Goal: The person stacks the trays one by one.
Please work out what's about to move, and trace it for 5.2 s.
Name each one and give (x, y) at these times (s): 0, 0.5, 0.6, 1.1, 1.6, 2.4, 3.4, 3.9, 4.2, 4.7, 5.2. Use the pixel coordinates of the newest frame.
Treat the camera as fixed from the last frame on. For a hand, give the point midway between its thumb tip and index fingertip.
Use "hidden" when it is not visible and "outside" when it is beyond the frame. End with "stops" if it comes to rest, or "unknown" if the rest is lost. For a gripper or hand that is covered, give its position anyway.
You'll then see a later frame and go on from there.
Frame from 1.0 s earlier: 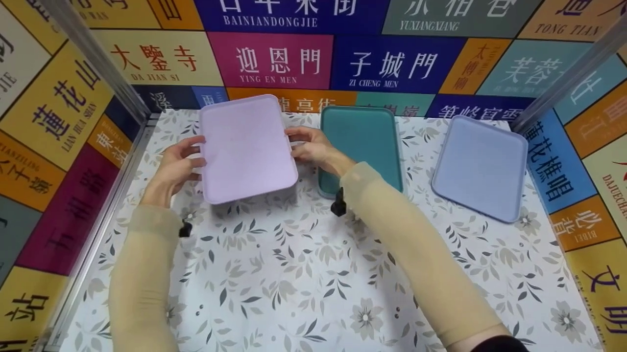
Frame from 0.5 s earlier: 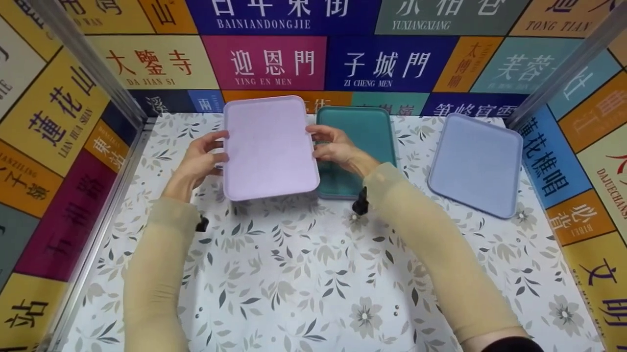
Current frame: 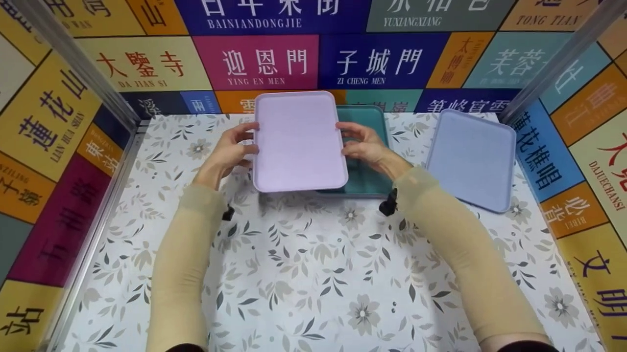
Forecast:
pink tray: (299, 141) (336, 139) (342, 140) (352, 146) stops
left hand: (266, 133) (302, 131) (308, 132) (318, 138) (320, 141) (324, 142) (411, 146) (433, 154) (438, 160) stops
right hand: (345, 136) (381, 136) (386, 136) (394, 144) (393, 146) (395, 148) (452, 149) (495, 158) (513, 163) (513, 172) (507, 171)

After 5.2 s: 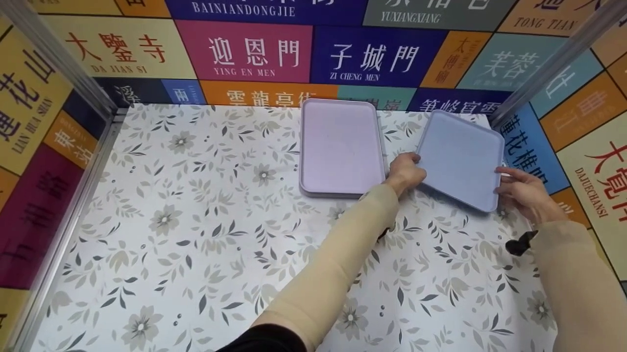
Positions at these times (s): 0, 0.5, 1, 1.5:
light blue tray: (459, 159) (460, 157) (445, 150) (407, 140)
left hand: (425, 161) (422, 155) (408, 143) (369, 139)
right hand: (496, 175) (500, 169) (490, 162) (453, 150)

